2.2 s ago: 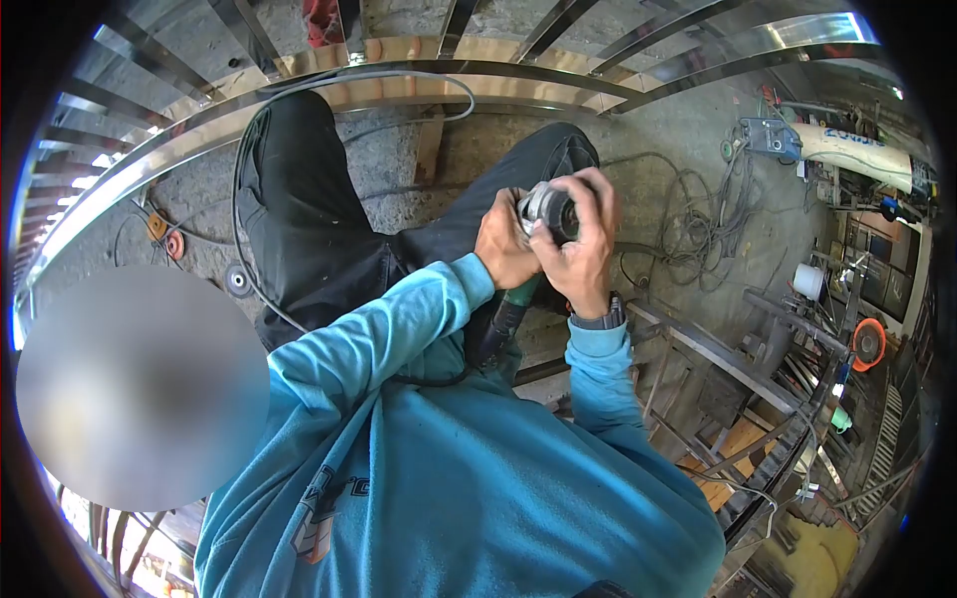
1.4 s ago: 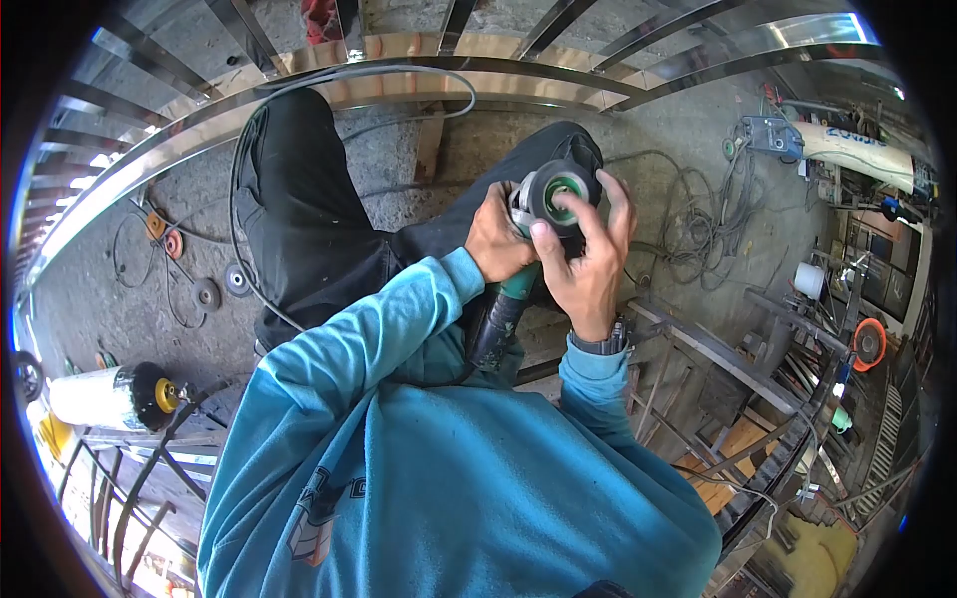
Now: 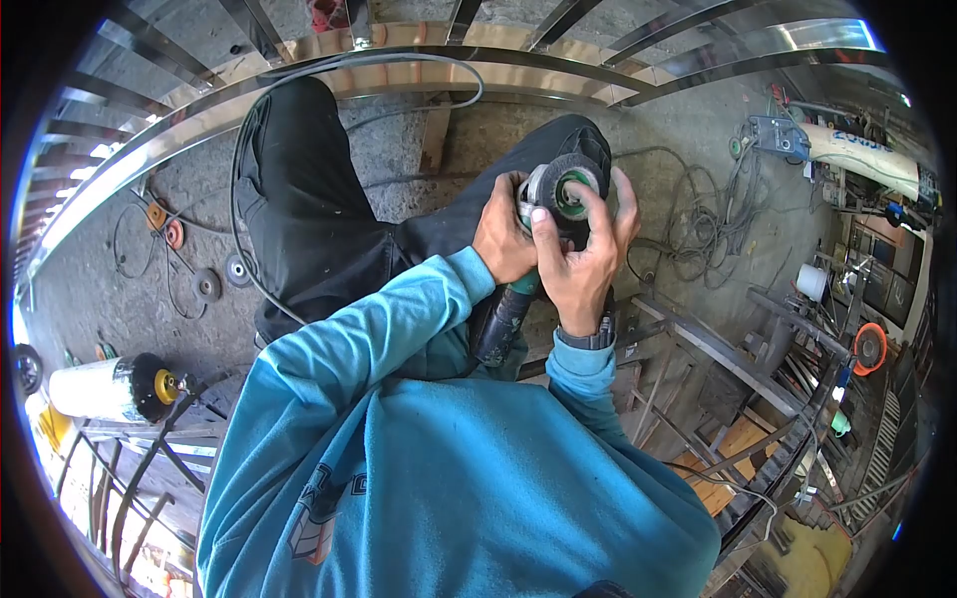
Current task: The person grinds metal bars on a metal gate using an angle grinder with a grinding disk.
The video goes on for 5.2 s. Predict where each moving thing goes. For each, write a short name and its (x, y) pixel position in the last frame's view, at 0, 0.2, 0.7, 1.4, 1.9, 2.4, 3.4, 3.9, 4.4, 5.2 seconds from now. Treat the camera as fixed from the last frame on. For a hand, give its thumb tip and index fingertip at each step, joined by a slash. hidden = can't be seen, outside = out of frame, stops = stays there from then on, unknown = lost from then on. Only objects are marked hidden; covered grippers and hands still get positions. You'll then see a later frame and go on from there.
green-backed abrasive disc: (571, 190) (572, 189) (569, 188) (571, 190) (625, 195) hidden hidden hidden hidden hidden
brown flap disc: (239, 269) (239, 269) (239, 269) (239, 269) (239, 269) (239, 269) (244, 267) (245, 267) (163, 192) (563, 214)
left hand: (565, 244)/(525, 179) (560, 242)/(524, 178) (560, 237)/(524, 178) (564, 243)/(523, 179) (566, 246)/(521, 178) (563, 244)/(522, 176) (236, 251)/(221, 259) (250, 260)/(224, 276) (177, 197)/(166, 204) (562, 235)/(562, 212)
right hand: (537, 217)/(577, 180) (531, 212)/(575, 181) (550, 217)/(569, 185) (540, 212)/(590, 174) (664, 200)/(637, 182) (671, 211)/(675, 204) (583, 190)/(592, 192) (571, 191)/(589, 186) (553, 192)/(577, 176) (622, 230)/(595, 189)

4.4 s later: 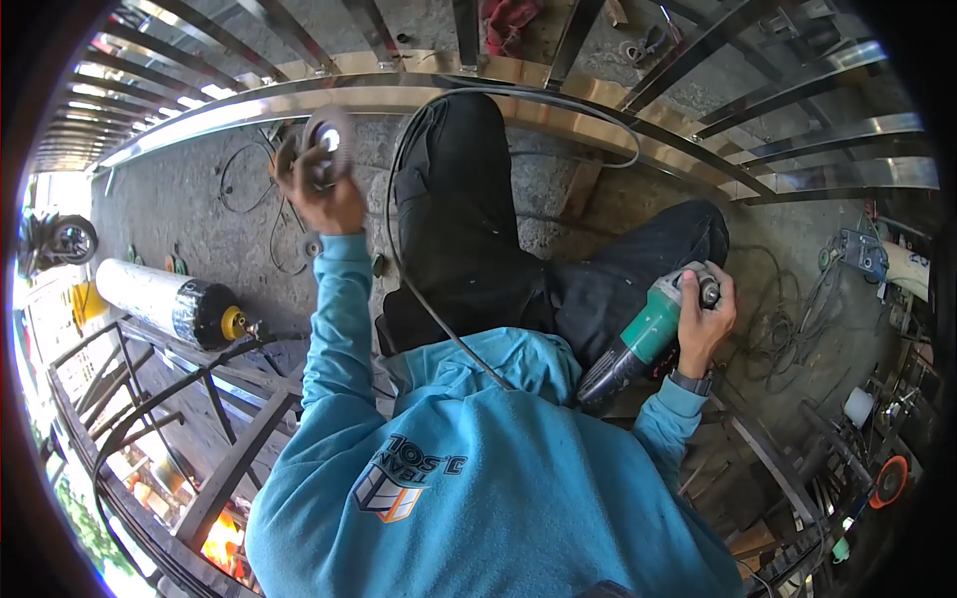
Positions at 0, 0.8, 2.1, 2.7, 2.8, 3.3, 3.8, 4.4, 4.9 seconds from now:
green angle grinder: (646, 335) (647, 349) stops
brown flap disc: (327, 145) (686, 293) (706, 299) (704, 294) (705, 292) (704, 292) (704, 292) (705, 291) (708, 299)
small metal lock nut: hidden hidden hidden (738, 300) (720, 298) (710, 294) (712, 295) (712, 294) (721, 299)
left hand: (342, 156)/(329, 157) (686, 311)/(694, 293) (701, 331)/(717, 265) (698, 327)/(714, 257) (699, 325)/(714, 256) (695, 326)/(713, 255) (693, 327)/(711, 255) (695, 326)/(711, 255) (693, 335)/(703, 257)
right hand: (689, 273)/(708, 264) (731, 319)/(718, 278) (744, 315)/(746, 303) (739, 308)/(750, 295) (731, 307)/(744, 296) (708, 304)/(721, 286) (728, 299)/(740, 296) (720, 302)/(727, 303) (710, 301)/(744, 272)

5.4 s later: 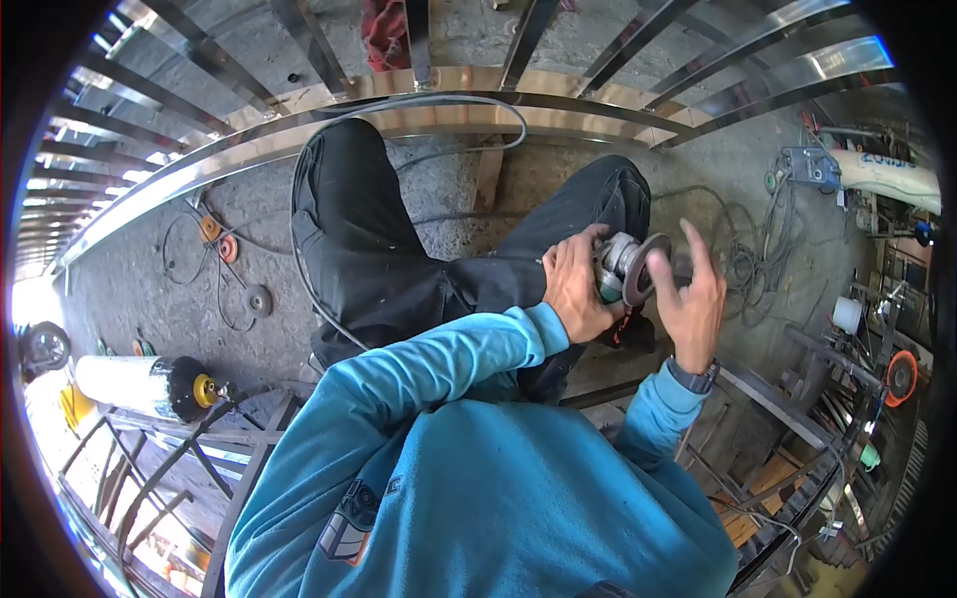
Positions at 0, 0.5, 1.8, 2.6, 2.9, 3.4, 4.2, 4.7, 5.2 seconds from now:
green angle grinder: (586, 299) (582, 299) (567, 285) (551, 293) (547, 285) (531, 225) (485, 232) (408, 188) (395, 183)
brown flap disc: (646, 269) (645, 271) (589, 179) (560, 193) (566, 178) (538, 114) (472, 147) (392, 121) (386, 117)
small metal lock nut: hidden hidden (589, 177) (557, 192) (565, 176) hidden hidden hidden hidden
left hand: (620, 303)/(601, 227) (619, 301)/(610, 230) (578, 337)/(544, 222) (425, 156)/(383, 110) (440, 187)/(410, 150) (468, 299)/(472, 223) (465, 331)/(473, 265) (380, 208)/(414, 191) (360, 202)/(396, 176)
right hand: (653, 252)/(681, 229) (631, 275)/(657, 226) (599, 270)/(540, 221) (583, 281)/(531, 249) (586, 272)/(530, 235) (546, 205)/(521, 181) (475, 205)/(489, 190) (388, 194)/(444, 137) (375, 188)/(430, 123)

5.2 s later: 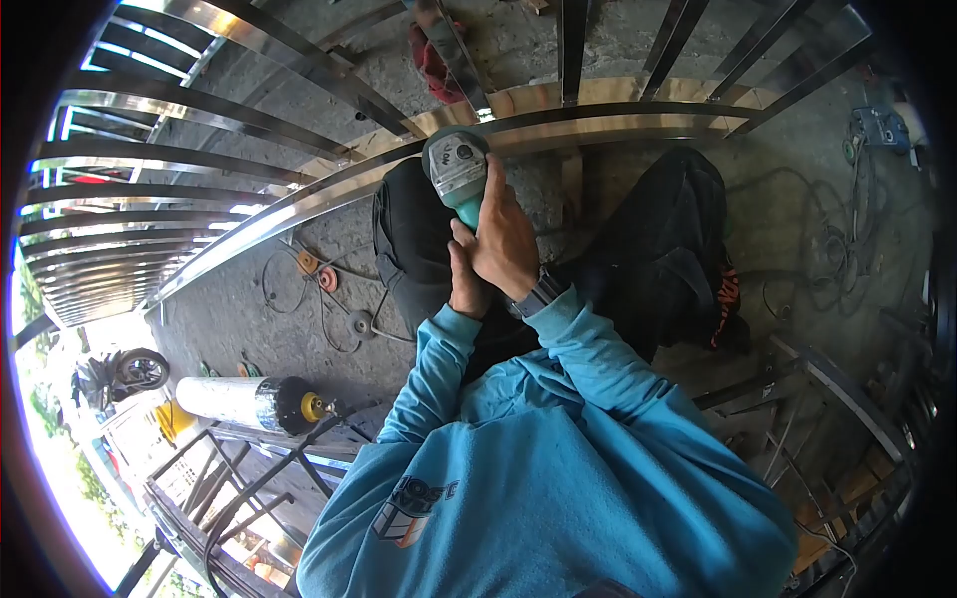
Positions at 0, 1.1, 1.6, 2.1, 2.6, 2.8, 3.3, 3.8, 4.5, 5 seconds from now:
left hand: (443, 241)/(476, 208) (424, 237)/(485, 208) (422, 238)/(483, 210) (422, 238)/(482, 210) (413, 240)/(471, 205) (412, 238)/(472, 205) (408, 239)/(478, 206) (401, 246)/(473, 210) (402, 241)/(478, 210) (395, 252)/(469, 213)
right hand: (456, 226)/(497, 157) (449, 215)/(496, 151) (451, 213)/(498, 152) (451, 212)/(500, 150) (443, 210)/(489, 144) (443, 210)/(491, 144) (444, 206)/(497, 146) (439, 209)/(490, 146) (443, 199)/(498, 142) (438, 206)/(489, 145)

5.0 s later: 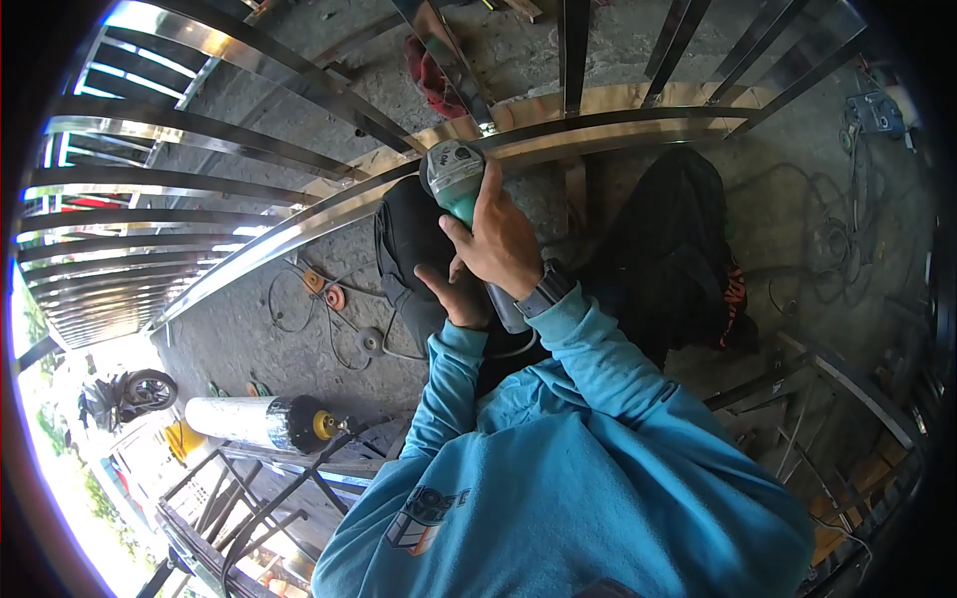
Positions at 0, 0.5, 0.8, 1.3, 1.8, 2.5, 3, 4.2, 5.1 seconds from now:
green angle grinder: (473, 227) (480, 224) (473, 228) (480, 225) (471, 223) (483, 231) (557, 262) (481, 224) (556, 260)
brown flap disc: (452, 167) (459, 162) (450, 169) (459, 164) (451, 161) (457, 168) (527, 196) (459, 161) (520, 192)
left hand: (406, 271)/(477, 228) (410, 263)/(486, 225) (418, 264)/(472, 228) (425, 254)/(484, 226) (412, 261)/(476, 227) (483, 278)/(496, 237) (572, 379)/(528, 254) (490, 315)/(466, 223) (576, 381)/(530, 278)
right hand: (447, 223)/(495, 160) (453, 214)/(504, 159) (446, 222)/(498, 158) (453, 215)/(508, 159) (444, 216)/(496, 149) (457, 216)/(508, 158) (540, 242)/(573, 201) (458, 216)/(499, 143) (534, 249)/(579, 186)

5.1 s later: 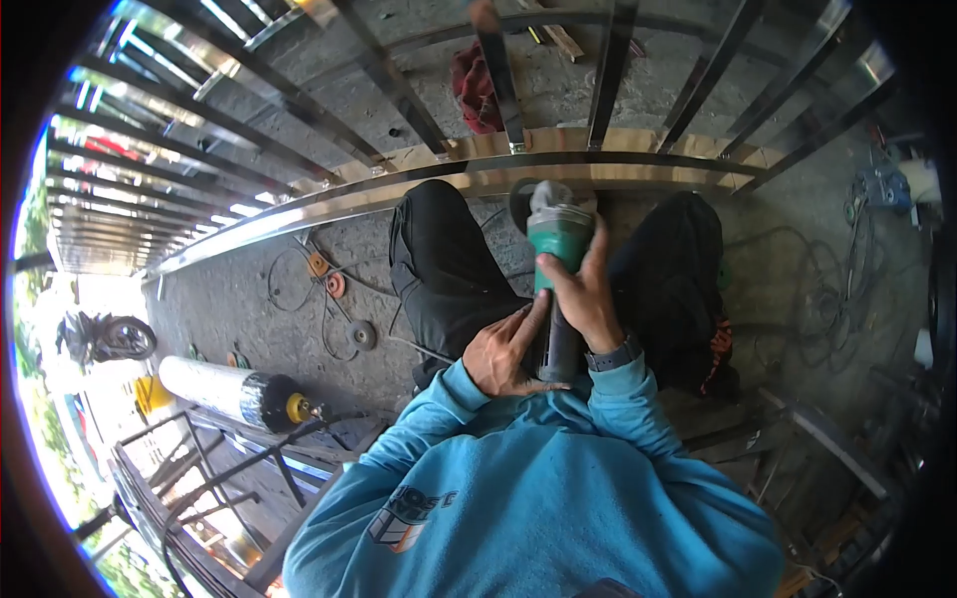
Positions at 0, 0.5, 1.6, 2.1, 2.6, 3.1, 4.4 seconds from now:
green angle grinder: (559, 272) (659, 288) (675, 329) (667, 328) stops
brown flap disc: (538, 205) (677, 218) (729, 295) (721, 290) stops
left hand: (560, 389)/(534, 283) (578, 379)/(619, 344) (627, 388)/(652, 314) (623, 381)/(644, 308) (624, 381)/(643, 310) (634, 382)/(636, 314) (634, 384)/(637, 314)
right hand: (541, 258)/(590, 211) (668, 284)/(684, 255) (782, 333)/(764, 318) (716, 328)/(723, 327) (697, 330)/(712, 327) (736, 304)/(731, 302) (721, 274)/(745, 224)

